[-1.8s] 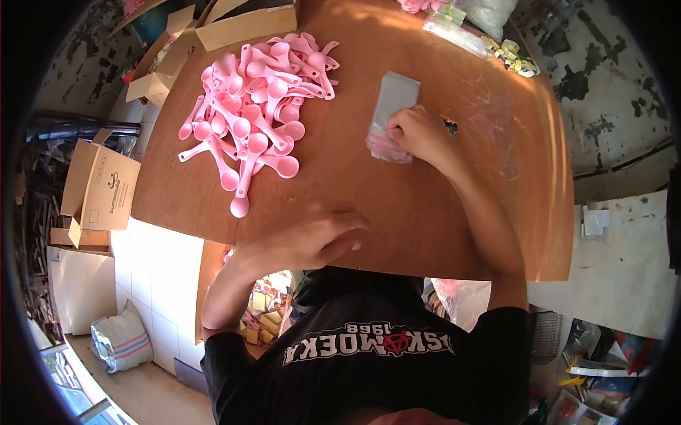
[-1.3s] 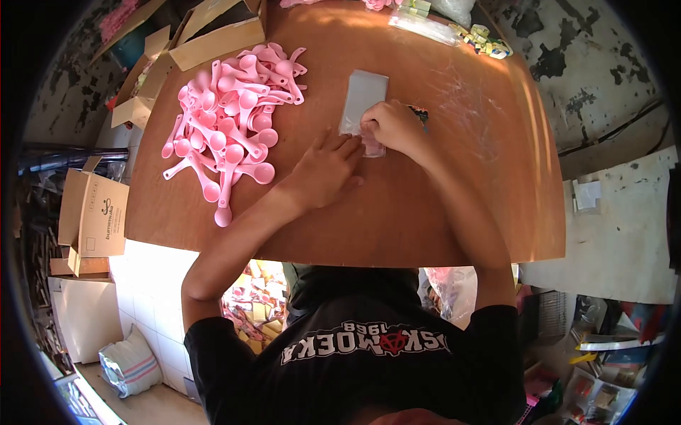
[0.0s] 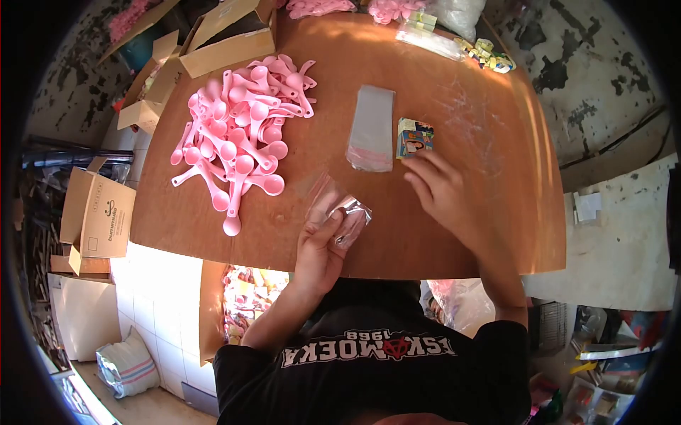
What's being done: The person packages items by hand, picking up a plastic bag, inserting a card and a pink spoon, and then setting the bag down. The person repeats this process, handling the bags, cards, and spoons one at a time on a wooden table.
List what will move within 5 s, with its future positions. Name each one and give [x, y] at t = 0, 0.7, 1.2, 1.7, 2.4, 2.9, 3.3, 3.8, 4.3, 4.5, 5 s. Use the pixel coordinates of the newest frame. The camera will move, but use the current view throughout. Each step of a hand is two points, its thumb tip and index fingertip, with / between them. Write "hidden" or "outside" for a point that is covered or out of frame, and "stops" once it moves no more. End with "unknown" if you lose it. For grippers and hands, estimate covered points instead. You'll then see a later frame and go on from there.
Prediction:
clear plastic bag: [338, 210] [320, 196] [332, 180] [367, 193] [364, 190] [379, 201] [377, 208] [378, 212] [382, 217] [376, 216] [326, 218]
blue picture card with yellow back: [418, 142] [419, 161] [396, 197] [380, 200] [370, 195] [383, 205] [375, 207] [378, 211] [373, 207] [366, 203] [311, 197]
left hand: [339, 216]/[341, 194] [326, 199]/[330, 184] [341, 180]/[345, 165] [377, 192]/[387, 181] [397, 216]/[403, 202] [370, 195]/[379, 179] [380, 207]/[385, 184] [365, 200]/[378, 183] [380, 208]/[390, 193] [378, 214]/[387, 194] [314, 199]/[325, 182]
right hand: [410, 181]/[410, 167] [452, 172]/[450, 163] [419, 224]/[420, 213] [403, 231]/[405, 222] [401, 223]/[409, 204] [402, 226]/[403, 211] [394, 229]/[393, 222] [398, 230]/[396, 228] [397, 233]/[397, 231] [391, 234]/[391, 230] [379, 259]/[380, 256]

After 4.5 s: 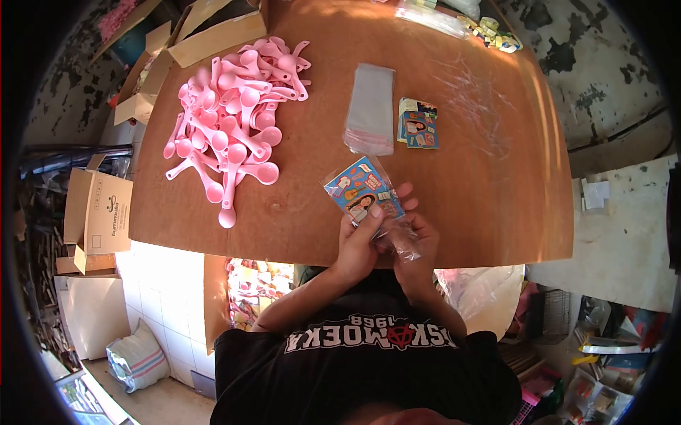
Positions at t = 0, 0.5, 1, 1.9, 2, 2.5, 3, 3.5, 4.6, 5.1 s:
clear plastic bag: [375, 207] [325, 211] [317, 226] [322, 184] [328, 175] [371, 204] [407, 165] [396, 206] [379, 191] [374, 197]
blue picture card with yellow back: [364, 192] [307, 187] [301, 206] [304, 169] [311, 161] [354, 186] hidden hidden [380, 207] [373, 216]
pink plastic spoon: [294, 78] [294, 78] [294, 78] [403, 200] [411, 225] [378, 200] [403, 158] [395, 228] [394, 190] hidden
left hand: [377, 205]/[387, 182] [309, 189]/[320, 169] [300, 205]/[317, 189] [287, 153]/[308, 149] [292, 145]/[315, 144] [342, 166]/[390, 172] [360, 187]/[338, 145] [389, 205]/[399, 185] [362, 189]/[363, 175] [355, 182]/[358, 170]
right hand: [391, 224]/[392, 220] [378, 253]/[378, 251] [306, 103]/[315, 92] [449, 208]/[449, 206] [452, 245]/[455, 242] [417, 225]/[415, 224] [430, 171]/[419, 163] [412, 186]/[407, 173] [441, 160]/[429, 136] [393, 183]/[387, 177]

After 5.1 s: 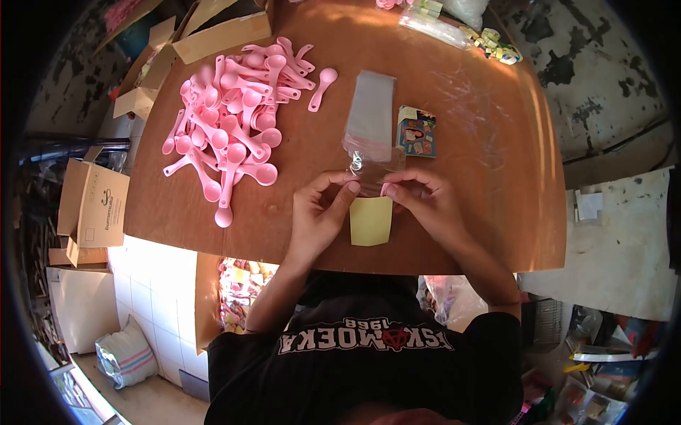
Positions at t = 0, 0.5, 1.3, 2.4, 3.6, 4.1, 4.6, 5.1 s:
clear plastic bag: [371, 202] [372, 211] [372, 220] [271, 307] hidden hidden hidden hidden
blue picture card with yellow back: [370, 221] [370, 219] [371, 228] [271, 313] hidden hidden hidden hidden
clear plastic bag: [370, 115] [370, 115] [370, 115] [370, 115] [372, 112] [382, 90] [345, 198] [356, 207]
left hand: [354, 186]/[357, 175] [351, 191]/[362, 185] [358, 194]/[361, 183] [266, 303]/[266, 288] [367, 186]/[368, 155] [385, 179]/[375, 142] [362, 200]/[368, 183] [373, 217]/[376, 186]
right hand: [391, 189]/[385, 183] [399, 193]/[391, 189] [403, 202]/[391, 198] [392, 238]/[378, 203] [382, 130]/[384, 130] [412, 103]/[412, 101] [412, 181]/[417, 177] [439, 145]/[451, 147]

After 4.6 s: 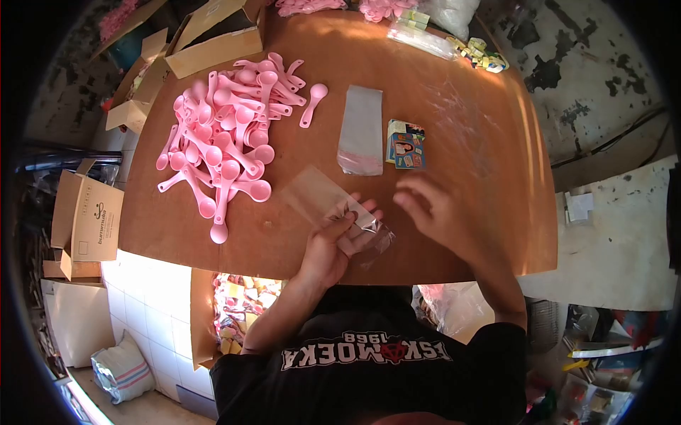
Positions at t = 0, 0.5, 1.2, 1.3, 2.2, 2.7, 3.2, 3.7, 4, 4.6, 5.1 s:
clear plastic bag: [338, 212] [346, 221] [333, 195] [338, 195] [326, 194] [343, 204] [379, 218] [357, 201] [370, 201] [370, 210] [366, 218]
blue picture card with yellow back: [408, 152] [413, 156] [405, 232] [407, 227] [389, 232] [388, 231] [385, 226] [376, 219] [373, 205] [375, 218] [367, 223]
left hand: [355, 214]/[360, 198] [366, 231]/[368, 200] [356, 202]/[343, 173] [362, 204]/[349, 173] [362, 206]/[337, 174] [375, 217]/[352, 177] [387, 224]/[368, 184] [383, 220]/[373, 197] [390, 224]/[390, 211] [368, 214]/[378, 200] [360, 210]/[370, 192]
right hand: [403, 194]/[408, 191] [428, 157]/[440, 159] [425, 242]/[427, 230] [426, 238]/[428, 226] [408, 243]/[411, 230] [406, 242]/[408, 230] [409, 235]/[407, 221] [402, 235]/[407, 218] [395, 235]/[403, 216] [395, 233]/[400, 213] [386, 240]/[386, 228]

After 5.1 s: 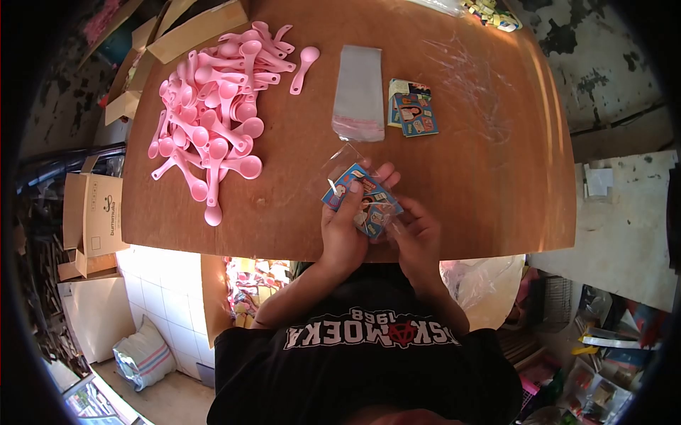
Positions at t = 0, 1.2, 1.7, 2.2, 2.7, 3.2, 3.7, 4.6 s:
clear plastic bag: [360, 193] [302, 210] [305, 218] [307, 183] [346, 185] [378, 200] [364, 208] [398, 259]
blue picture card with yellow back: [362, 200] [276, 193] [279, 201] [276, 165] [315, 164] [351, 182] [358, 238] hidden
pink plastic spoon: [303, 69] [303, 69] [301, 82] [399, 197] [397, 212] [404, 195] [365, 211] hidden
left hand: [355, 183]/[367, 162] [273, 190]/[287, 171] [277, 193]/[290, 177] [273, 156]/[279, 139] [313, 153]/[326, 141] [301, 163]/[344, 149] [352, 200]/[359, 173] [383, 247]/[396, 222]
right hand: [388, 215]/[388, 202] [325, 133]/[316, 124] [298, 83]/[291, 84] [436, 206]/[437, 207] [438, 231]/[444, 236] [439, 225]/[445, 229] [384, 194]/[379, 175] [426, 227]/[423, 225]

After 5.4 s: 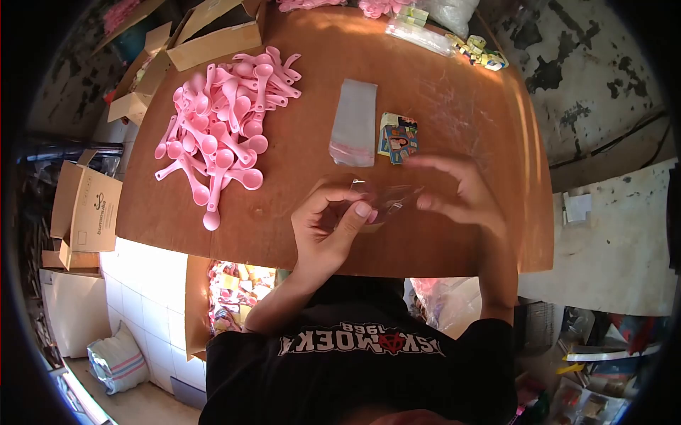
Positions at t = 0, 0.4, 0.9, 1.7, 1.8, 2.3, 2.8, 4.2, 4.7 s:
clear plastic bag: [378, 203] [376, 179] [366, 209] [363, 212] [363, 214] [365, 226] [359, 227] hidden hidden
blue picture card with yellow back: [367, 226] [365, 229] [362, 233] [361, 229] [361, 230] [365, 240] [358, 242] hidden hidden
pink plastic spoon: [371, 215] [365, 209] [359, 202] [360, 202] [360, 202] [363, 208] [357, 210] hidden hidden
clear plastic bag: [353, 122] [353, 122] [353, 122] [353, 122] [353, 122] [353, 122] [353, 122] [350, 122] [347, 172]
left hand: [363, 206]/[362, 193] [377, 207]/[354, 153] [365, 207]/[361, 182] [349, 190]/[355, 180] [347, 192]/[353, 183] [342, 204]/[355, 196] [353, 221]/[352, 198] [345, 196]/[348, 164] [344, 188]/[363, 188]
right hand: [420, 181]/[419, 153] [397, 180]/[394, 169] [383, 196]/[376, 187] [387, 191]/[383, 183] [387, 192]/[382, 184] [395, 203]/[388, 195] [380, 221]/[379, 199] [361, 133]/[358, 129] [379, 193]/[378, 184]

